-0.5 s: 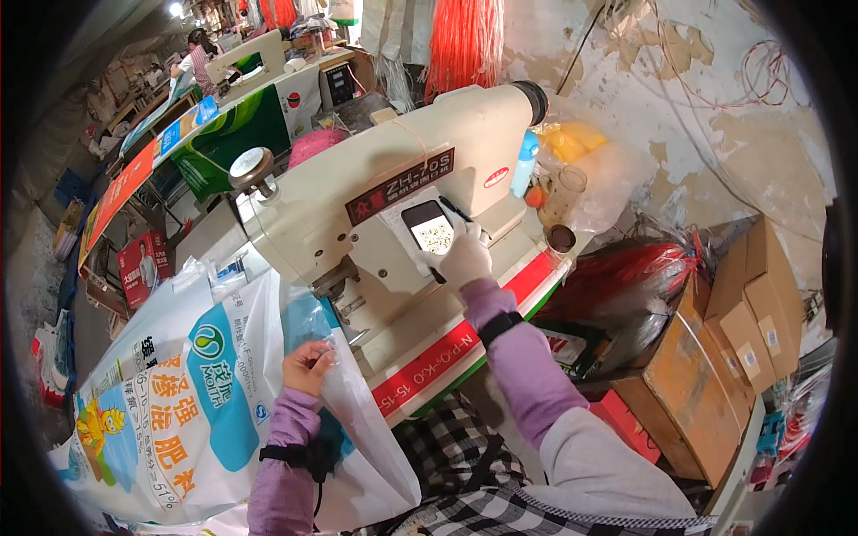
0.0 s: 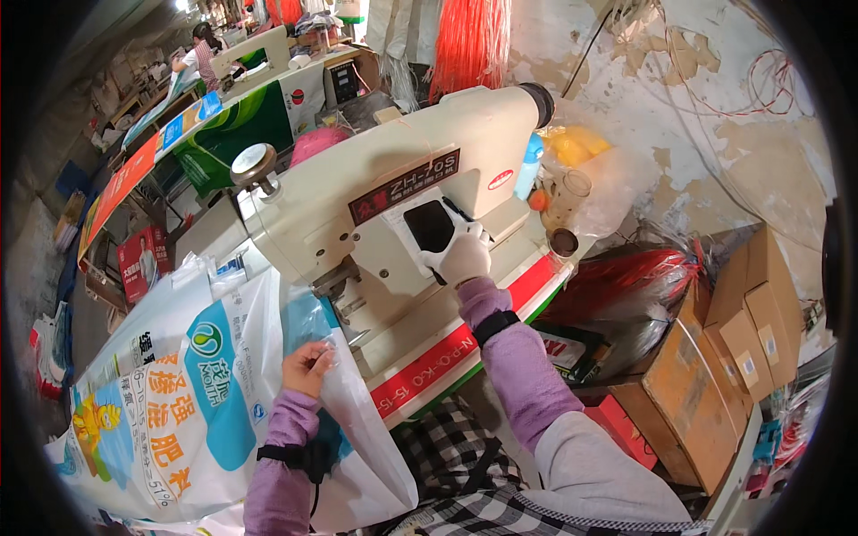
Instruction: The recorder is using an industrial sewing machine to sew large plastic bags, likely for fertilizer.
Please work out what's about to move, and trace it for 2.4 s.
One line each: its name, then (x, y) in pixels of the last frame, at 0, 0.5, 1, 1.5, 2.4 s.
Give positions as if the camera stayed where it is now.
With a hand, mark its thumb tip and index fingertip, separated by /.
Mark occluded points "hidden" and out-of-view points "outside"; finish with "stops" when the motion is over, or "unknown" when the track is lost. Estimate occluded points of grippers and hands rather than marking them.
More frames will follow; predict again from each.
left hand: (330, 352)/(329, 348) (328, 351)/(327, 347) (326, 352)/(324, 346) (334, 345)/(318, 325) (313, 316)/(298, 316)
right hand: (425, 257)/(461, 221) (439, 264)/(465, 229) (435, 401)/(406, 388) (395, 522)/(399, 510) (418, 481)/(420, 481)

